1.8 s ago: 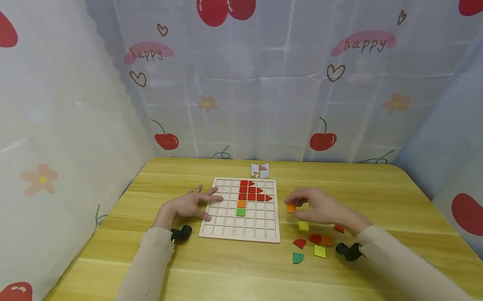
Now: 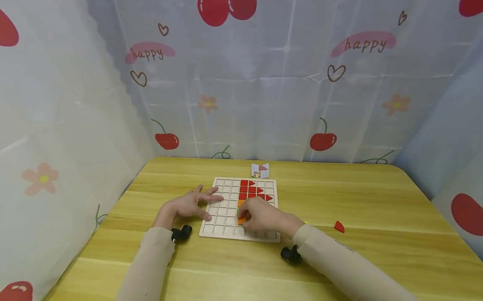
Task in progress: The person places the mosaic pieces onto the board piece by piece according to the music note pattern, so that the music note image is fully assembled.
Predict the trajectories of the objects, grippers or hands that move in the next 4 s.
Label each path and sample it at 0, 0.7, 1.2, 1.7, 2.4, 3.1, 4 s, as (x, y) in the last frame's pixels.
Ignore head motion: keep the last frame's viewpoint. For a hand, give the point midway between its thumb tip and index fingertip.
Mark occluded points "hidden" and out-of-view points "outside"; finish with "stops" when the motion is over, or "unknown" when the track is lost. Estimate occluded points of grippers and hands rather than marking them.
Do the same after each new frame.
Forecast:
right hand: (242, 223) (239, 223) (239, 222) (247, 221) (275, 218) (307, 221) (316, 234)

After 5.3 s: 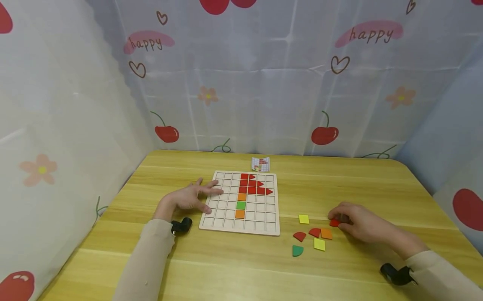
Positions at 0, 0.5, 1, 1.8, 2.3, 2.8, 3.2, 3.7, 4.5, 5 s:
red quarter-circle tile: (335, 222) (330, 221) (305, 213) (260, 212) (241, 220) (238, 224) stops
right hand: (334, 223) (331, 220) (306, 213) (260, 215) (244, 220) (240, 224) (240, 224) (251, 214) (292, 214) (308, 217)

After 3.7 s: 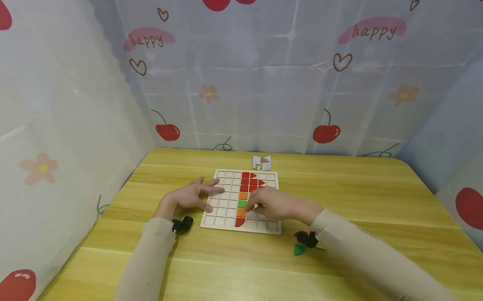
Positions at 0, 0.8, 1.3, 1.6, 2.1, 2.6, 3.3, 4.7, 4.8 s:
yellow square tile: (305, 218) (305, 218) (305, 218) (305, 218) (305, 217) (307, 215) (289, 203) (233, 213) (232, 213)
right hand: (252, 212) (293, 212) (309, 216) (310, 218) (310, 218) (312, 217) (294, 207) (240, 215) (238, 216)

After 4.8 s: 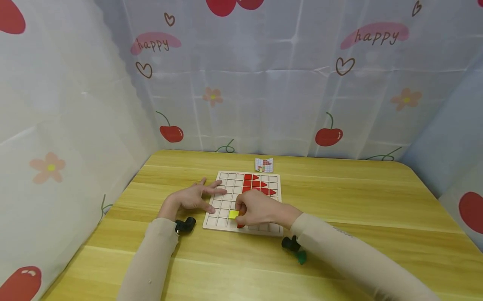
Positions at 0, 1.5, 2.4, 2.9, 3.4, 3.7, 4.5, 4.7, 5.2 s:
yellow square tile: (323, 246) (323, 246) (323, 246) (323, 246) (323, 245) (324, 245) (316, 233) (306, 228) (280, 217)
right hand: (240, 217) (251, 218) (292, 226) (308, 236) (319, 247) (321, 248) (317, 235) (307, 229) (281, 218)

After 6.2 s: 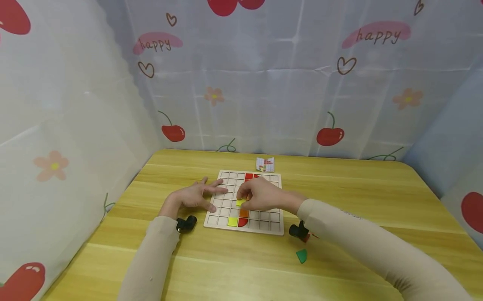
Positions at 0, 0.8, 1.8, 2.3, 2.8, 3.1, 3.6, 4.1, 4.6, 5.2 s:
yellow square tile: (241, 202) (234, 211) stops
orange square tile: (332, 234) (332, 234) (332, 234) (332, 234) (332, 234) (332, 234) (332, 234) (332, 232) (333, 233) (329, 220)
right hand: (242, 204) (236, 212) (241, 210) (261, 211) (288, 212) (301, 215) (316, 223) (330, 229) (332, 234) (330, 222)

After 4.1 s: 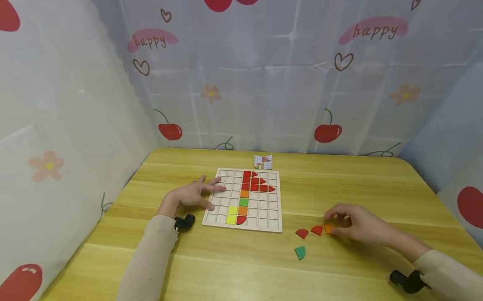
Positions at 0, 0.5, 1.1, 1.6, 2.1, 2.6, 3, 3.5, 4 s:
orange square tile: (330, 229) (330, 230) (326, 217) (310, 207) (287, 205) (273, 200) (260, 200) (243, 204) (227, 208)
right hand: (328, 226) (330, 231) (328, 219) (311, 209) (290, 207) (275, 203) (262, 204) (244, 207) (229, 210)

